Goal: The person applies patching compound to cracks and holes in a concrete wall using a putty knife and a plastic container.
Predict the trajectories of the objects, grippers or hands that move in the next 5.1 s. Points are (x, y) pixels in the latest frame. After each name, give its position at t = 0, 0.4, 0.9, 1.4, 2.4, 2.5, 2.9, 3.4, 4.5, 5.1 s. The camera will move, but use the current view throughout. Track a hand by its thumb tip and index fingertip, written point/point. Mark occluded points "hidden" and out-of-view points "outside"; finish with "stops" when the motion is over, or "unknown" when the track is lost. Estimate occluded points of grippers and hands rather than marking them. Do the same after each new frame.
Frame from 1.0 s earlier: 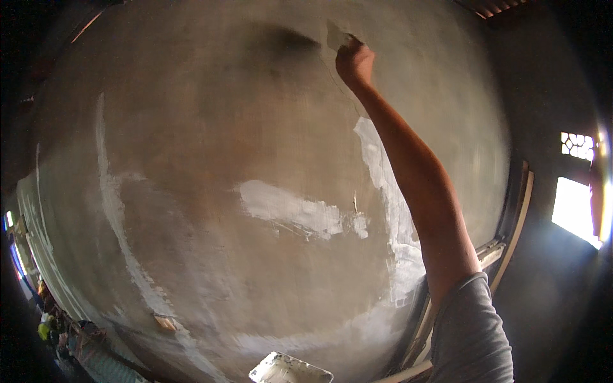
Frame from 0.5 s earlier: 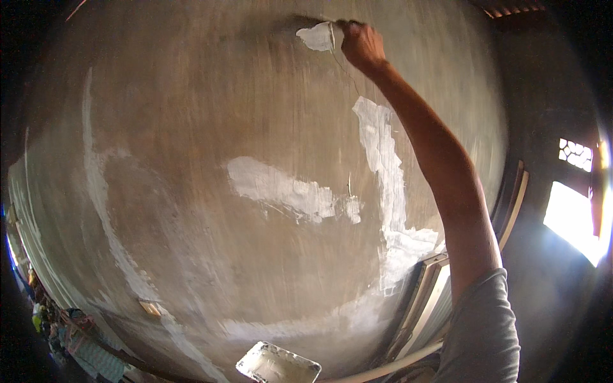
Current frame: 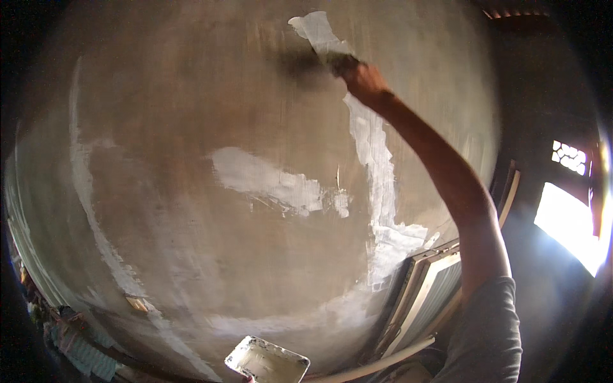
metal putty knife: (338, 63) (334, 27) (325, 49) (358, 88) (357, 82) (353, 45) (349, 106) (327, 16) (347, 98) (344, 72)
left hand: (252, 379)/(261, 373) outside/(253, 376) outside/(248, 379) outside/(256, 378) outside/(257, 378) outside/(259, 377) outside/(256, 382) outside/(262, 378) outside/(260, 374) (267, 381)/(262, 370)
right hand: (346, 75)/(337, 66) (350, 37)/(337, 26) (341, 53)/(333, 50) (378, 98)/(367, 92) (377, 86)/(361, 81) (377, 53)/(358, 45) (352, 116)/(345, 102) (345, 19)/(327, 12) (358, 109)/(348, 103) (354, 87)/(346, 77)

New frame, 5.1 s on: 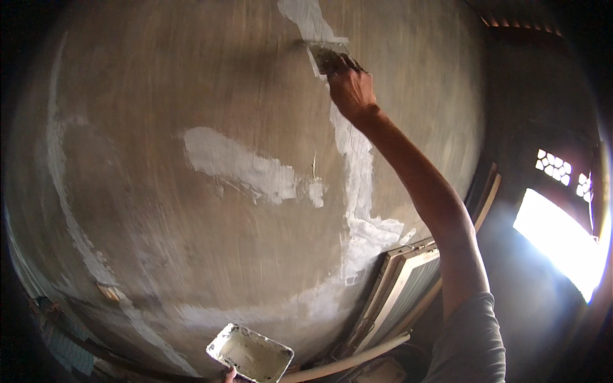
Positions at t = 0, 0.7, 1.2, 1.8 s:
metal putty knife: (329, 59) (311, 4) (341, 78) (353, 68)
left hand: (242, 374)/(237, 363) (245, 379)/(234, 366) (250, 378)/(238, 362) (237, 361)/(249, 356)
right hand: (337, 75)/(330, 64) (332, 10)/(315, 3) (363, 86)/(345, 78) (368, 78)/(351, 69)

